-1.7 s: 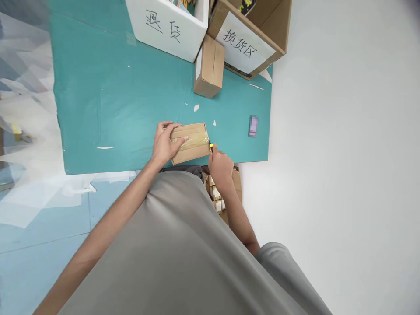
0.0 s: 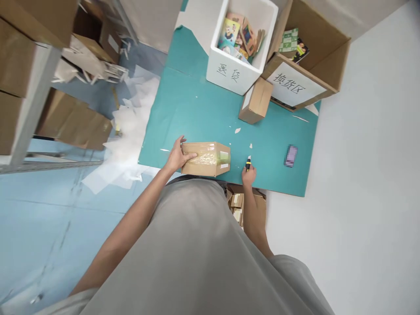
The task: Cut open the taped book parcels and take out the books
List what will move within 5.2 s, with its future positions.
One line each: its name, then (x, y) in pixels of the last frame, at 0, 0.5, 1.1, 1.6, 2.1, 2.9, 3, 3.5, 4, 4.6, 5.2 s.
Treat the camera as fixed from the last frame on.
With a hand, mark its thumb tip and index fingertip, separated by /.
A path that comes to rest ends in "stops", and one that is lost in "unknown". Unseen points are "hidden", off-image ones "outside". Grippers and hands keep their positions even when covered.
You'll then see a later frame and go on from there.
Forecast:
taped cardboard parcel box with white labels: (206, 159) (208, 155) (213, 160) (213, 158) (212, 158) (213, 157) (216, 152) (214, 156) (212, 159) (214, 155) (206, 156)
white foam wrapping sheet: hidden hidden hidden hidden (216, 155) (216, 155) (216, 155) (216, 155) (216, 155) (216, 155) (231, 171)
left hand: (197, 155)/(186, 137) (185, 149)/(184, 150) (192, 153)/(193, 154) (195, 146)/(195, 146) (199, 168)/(202, 149) (212, 165)/(212, 154) (209, 164)/(209, 153) (206, 159)/(210, 149) (203, 143)/(214, 135) (207, 138)/(210, 134) (223, 169)/(217, 150)
right hand: (245, 167)/(249, 164) (230, 163)/(230, 160) (230, 162)/(232, 171) (230, 160)/(229, 166) (235, 145)/(231, 153) (220, 155)/(223, 153) (226, 156)/(229, 155) (239, 161)/(239, 156) (226, 163)/(222, 160) (230, 163)/(227, 163) (244, 155)/(240, 156)

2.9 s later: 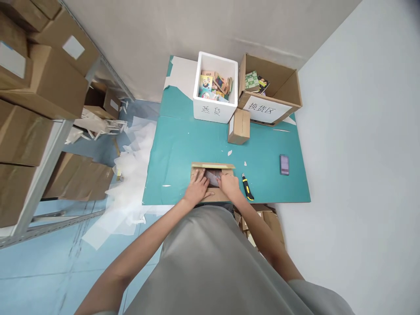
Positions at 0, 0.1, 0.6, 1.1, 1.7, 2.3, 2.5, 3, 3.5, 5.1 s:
white foam wrapping sheet: (213, 179) (213, 179) (213, 179) (213, 179) (214, 180) (228, 193) (225, 195) (143, 184) (88, 158) hidden
pink book with a tree picture on the cover: hidden hidden hidden hidden hidden (203, 177) (203, 177) (203, 177) (203, 177) (219, 179)
left hand: (213, 190)/(210, 180) (209, 190)/(208, 180) (206, 186)/(208, 176) (200, 172)/(209, 162) (203, 167)/(205, 163) (222, 193)/(213, 176) (214, 190)/(214, 186) (125, 178)/(123, 179) (101, 148)/(89, 142) (217, 181)/(214, 183)
right hand: (218, 179)/(221, 177) (223, 179)/(226, 177) (236, 181)/(236, 176) (225, 186)/(221, 183) (228, 185)/(225, 186) (235, 177)/(233, 178) (228, 181)/(226, 182) (204, 183)/(205, 185) (212, 197)/(212, 194) (231, 180)/(230, 166)

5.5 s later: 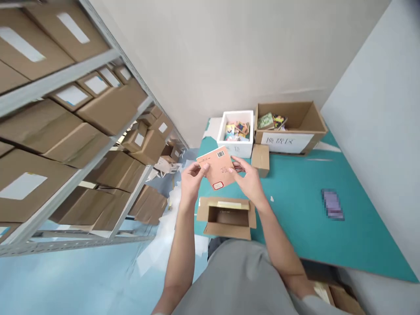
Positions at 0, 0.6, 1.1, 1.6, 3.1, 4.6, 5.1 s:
pink book with a tree picture on the cover: (217, 168) (224, 165) (222, 161) (232, 162) (226, 161) (237, 161) (236, 156)
left hand: (209, 166)/(208, 167) (201, 172)/(208, 165) (213, 178)/(212, 170) (220, 176)/(216, 165) (222, 175)/(222, 175) (223, 180)/(223, 173) (229, 184)/(234, 178)
right hand: (230, 170)/(230, 158) (246, 167)/(235, 160) (233, 168)/(229, 160) (241, 167)/(235, 166) (237, 167)/(238, 155) (248, 166)/(241, 164) (231, 171)/(233, 160)

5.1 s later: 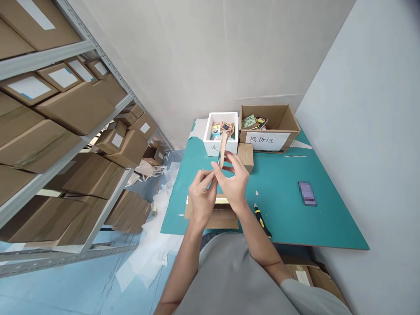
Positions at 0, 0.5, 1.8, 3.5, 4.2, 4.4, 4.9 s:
taped cardboard parcel box with white labels: (218, 214) (218, 214) (218, 214) (218, 214) (218, 214) (215, 210) (221, 192)
pink book with a tree picture on the cover: (222, 151) (218, 156) (214, 170) (220, 172) hidden hidden hidden
left hand: (217, 176)/(221, 170) (200, 166)/(199, 158) (196, 172)/(197, 174) (212, 178)/(210, 174) (178, 210)/(181, 209) (198, 220)/(196, 219) (206, 206)/(205, 205)
right hand: (218, 163)/(220, 153) (229, 159)/(225, 156) (224, 168)/(221, 173) (228, 175)/(228, 167) (244, 217)/(243, 211) (239, 222)/(236, 215) (238, 200)/(238, 198)

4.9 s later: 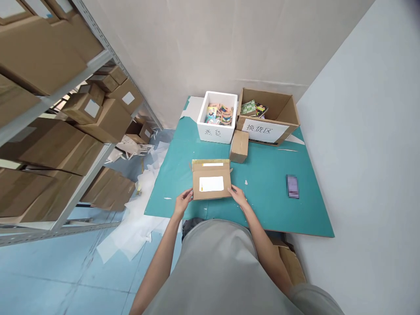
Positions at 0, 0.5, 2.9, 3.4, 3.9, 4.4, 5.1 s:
taped cardboard parcel box with white labels: (211, 181) (210, 183) (213, 184) (214, 186) (204, 183) (200, 184) (201, 181)
left hand: (194, 192)/(193, 191) (195, 194)/(192, 197) (196, 193)/(202, 193) unknown

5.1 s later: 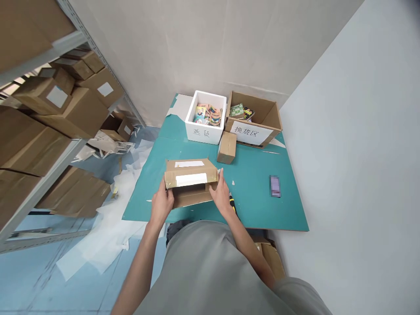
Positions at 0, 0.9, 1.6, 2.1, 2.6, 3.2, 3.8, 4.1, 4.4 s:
taped cardboard parcel box with white labels: (190, 181) (191, 185) (219, 179) (213, 175) (234, 210) outside outside hidden hidden
left hand: (171, 189)/(166, 175) (172, 188)/(165, 178) (192, 193)/(197, 191) (193, 191)/(191, 188) (210, 217)/(210, 213) outside unknown
right hand: (210, 185)/(221, 169) (213, 183)/(215, 175) (242, 169)/(240, 164) (264, 175)/(252, 168) (225, 249)/(227, 241) outside unknown

